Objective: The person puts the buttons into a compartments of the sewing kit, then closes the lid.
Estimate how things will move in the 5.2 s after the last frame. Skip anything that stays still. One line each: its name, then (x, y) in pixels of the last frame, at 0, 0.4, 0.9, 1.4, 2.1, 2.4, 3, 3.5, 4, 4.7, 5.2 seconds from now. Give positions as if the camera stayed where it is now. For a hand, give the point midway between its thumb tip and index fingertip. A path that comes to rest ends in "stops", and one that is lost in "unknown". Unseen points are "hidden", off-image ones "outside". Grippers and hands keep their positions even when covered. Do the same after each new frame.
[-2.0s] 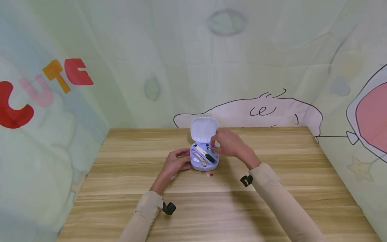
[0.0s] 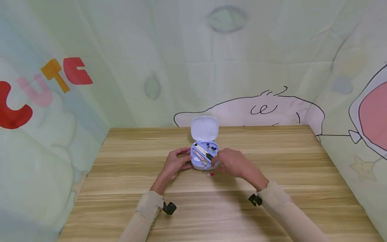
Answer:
pink button: (212, 174) (212, 174) (212, 174) hidden hidden hidden hidden hidden hidden (213, 141) (211, 144)
right hand: (206, 169) (205, 174) (206, 174) (203, 174) (210, 174) (212, 174) (214, 176) (213, 176) (211, 154) (205, 141) (205, 139)

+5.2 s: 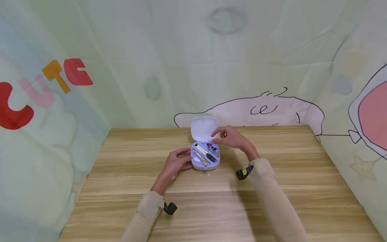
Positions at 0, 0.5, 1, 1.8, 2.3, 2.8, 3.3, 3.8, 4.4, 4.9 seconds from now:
pale translucent button: (209, 175) (209, 175) (209, 175) (209, 175) (209, 175) (212, 178) (214, 171) (219, 152) (212, 138) (209, 140)
right hand: (205, 139) (207, 143) (207, 160) (204, 175) (203, 176) (205, 177) (209, 170) (213, 152) (205, 138) (202, 139)

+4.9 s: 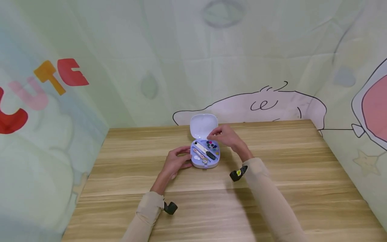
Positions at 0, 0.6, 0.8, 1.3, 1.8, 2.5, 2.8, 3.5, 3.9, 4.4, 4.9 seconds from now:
lavender sewing kit lid: (204, 126) (204, 126) (204, 126) (204, 126) (204, 126) (204, 128) (204, 130) (204, 135) (204, 141) (205, 147) (205, 149)
right hand: (201, 137) (201, 140) (201, 138) (205, 135) (210, 121) (207, 116) (206, 120) (207, 133) (207, 141) (208, 152) (207, 152)

